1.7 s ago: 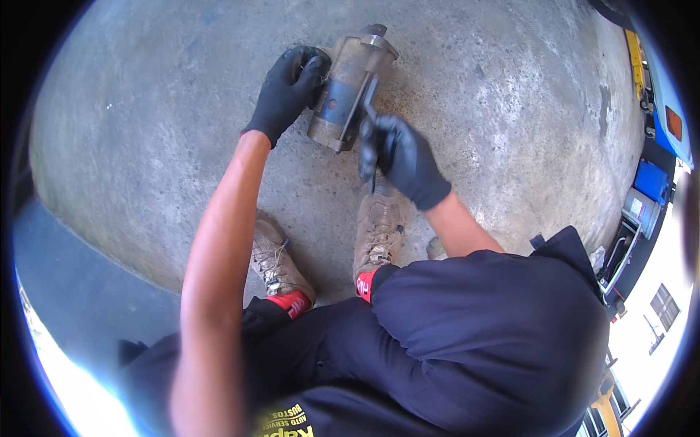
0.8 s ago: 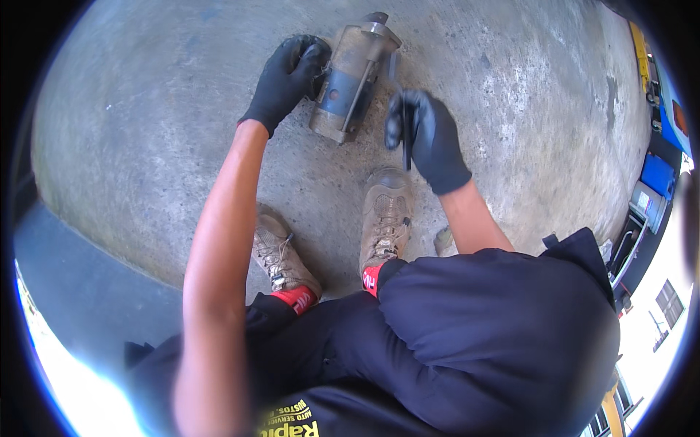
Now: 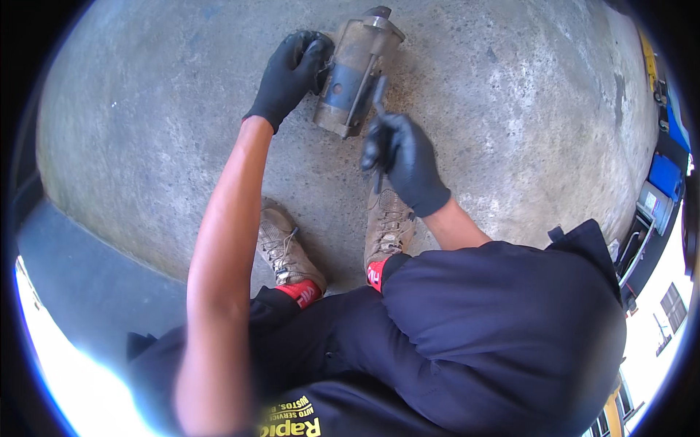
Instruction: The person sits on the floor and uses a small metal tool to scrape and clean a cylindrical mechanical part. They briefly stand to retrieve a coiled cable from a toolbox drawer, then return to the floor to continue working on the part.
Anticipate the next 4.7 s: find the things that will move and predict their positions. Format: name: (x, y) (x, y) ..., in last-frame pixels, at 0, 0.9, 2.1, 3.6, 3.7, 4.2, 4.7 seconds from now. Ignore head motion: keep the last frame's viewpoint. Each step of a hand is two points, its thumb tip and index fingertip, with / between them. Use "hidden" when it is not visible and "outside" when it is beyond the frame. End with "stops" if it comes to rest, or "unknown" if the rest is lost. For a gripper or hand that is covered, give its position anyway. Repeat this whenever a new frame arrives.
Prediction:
cylindrical starter motor: (352, 74) (363, 90) (282, 133) (315, 158) (322, 151) (313, 160) (316, 154)
small black wire brush: (381, 126) (352, 193) (390, 108) (341, 133) (370, 79) (325, 118) (339, 80)
left hand: (322, 45)/(325, 46) (408, 39)/(378, 32) (273, 175)/(226, 124) (329, 202)/(282, 153) stops
right hand: (384, 122)/(365, 139) (361, 181)/(354, 200) (397, 111)/(386, 99) (341, 133)/(349, 123) (362, 95)/(372, 93) (324, 117)/(336, 111) (318, 103)/(325, 98)

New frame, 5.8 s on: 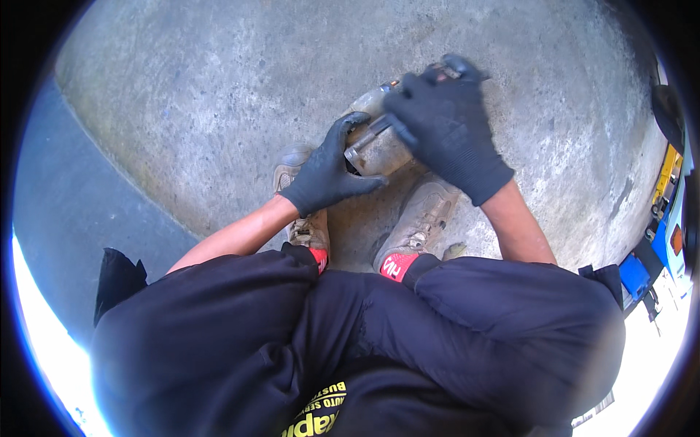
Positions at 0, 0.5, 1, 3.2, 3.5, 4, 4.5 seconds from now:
cylindrical starter motor: (381, 138) (381, 135) hidden (399, 133) (389, 135) (388, 133) (399, 133)
small black wire brush: (421, 98) (435, 94) (435, 107) (498, 113) (457, 123) (437, 128) (487, 113)
right hand: (391, 124)/(385, 111) (392, 116)/(396, 108) (419, 101)/(428, 96) (463, 105)/(474, 107) (440, 120)/(452, 123) (407, 135)/(422, 130) (485, 118)/(489, 115)

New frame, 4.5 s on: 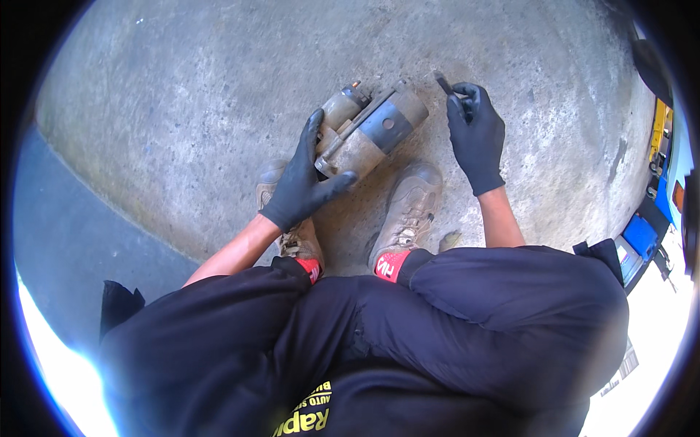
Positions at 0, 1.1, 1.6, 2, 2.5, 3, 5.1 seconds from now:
small black wire brush: (452, 94) (440, 145) (440, 145) (440, 145) hidden hidden hidden
left hand: (352, 175)/(315, 113) (276, 96)/(286, 95) unknown
right hand: (450, 99)/(454, 95) (490, 209)/(470, 203) outside outside (506, 424)/(502, 420) (652, 345)/(650, 340) unknown

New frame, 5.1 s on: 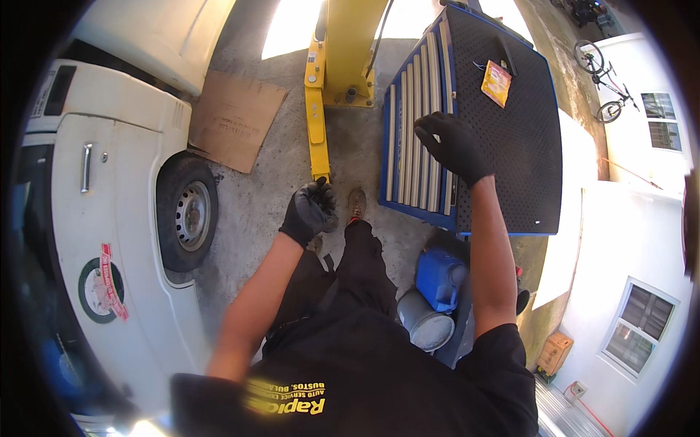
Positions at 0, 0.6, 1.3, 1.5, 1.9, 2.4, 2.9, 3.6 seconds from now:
blue tool cabinet drawer with silver handle: (393, 144) (403, 136) (384, 135) (372, 140) (359, 143) stops
left hand: (315, 184)/(323, 178) (407, 163)/(399, 174) (365, 164)/(356, 168) (342, 163)/(333, 167) (321, 162)/(313, 166) (312, 161)/(305, 166) stops
right hand: (420, 130)/(420, 126) (409, 65)/(408, 61) (413, 75)/(413, 72) (415, 73)/(414, 69) (422, 75)/(420, 70) (426, 76)/(424, 72) (431, 80)/(430, 77) (435, 84)/(434, 83)

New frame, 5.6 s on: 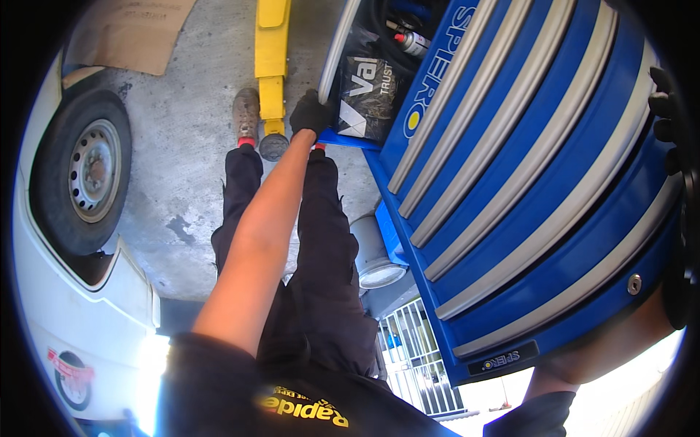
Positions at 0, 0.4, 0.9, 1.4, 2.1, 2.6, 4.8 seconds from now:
blue tool cabinet drawer with silver handle: (374, 71) (336, 62) (327, 64) stops
black plastic-wrapped packet with white lettering: (366, 98) (366, 98) (332, 93) (341, 100) (336, 102) (335, 101) (354, 97)
left hand: (332, 98)/(315, 97) (262, 91)/(247, 90) (336, 72)/(337, 58) (357, 92)/(357, 78) (343, 55)/(331, 40) (339, 47)/(325, 26) (282, 117)/(287, 117)

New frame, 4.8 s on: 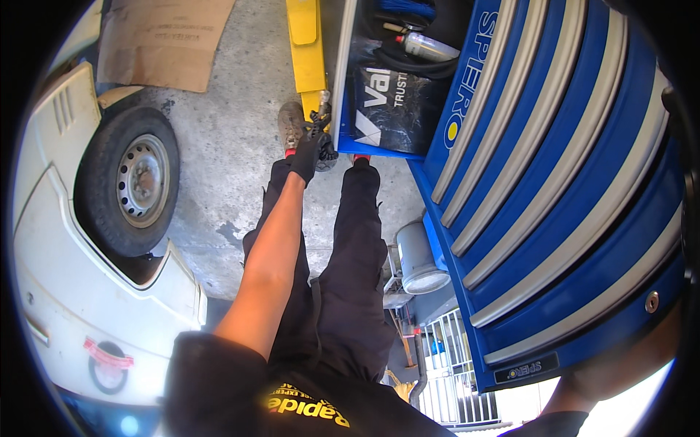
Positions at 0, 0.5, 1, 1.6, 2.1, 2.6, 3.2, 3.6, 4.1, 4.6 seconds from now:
circuit tester with black coiled cable: (320, 126) (320, 150) (250, 304) (282, 388) (297, 396) (258, 384) (228, 374) (205, 356) (196, 333) (192, 345)
left hand: (324, 131)/(329, 131) (319, 155)/(326, 148) (251, 310)/(252, 293) (290, 384)/(286, 374) (293, 398)/(290, 391) (269, 389)/(268, 385) (234, 375)/(231, 373) (223, 358)/(224, 354) (207, 343)/(211, 340) (207, 347)/(210, 347)

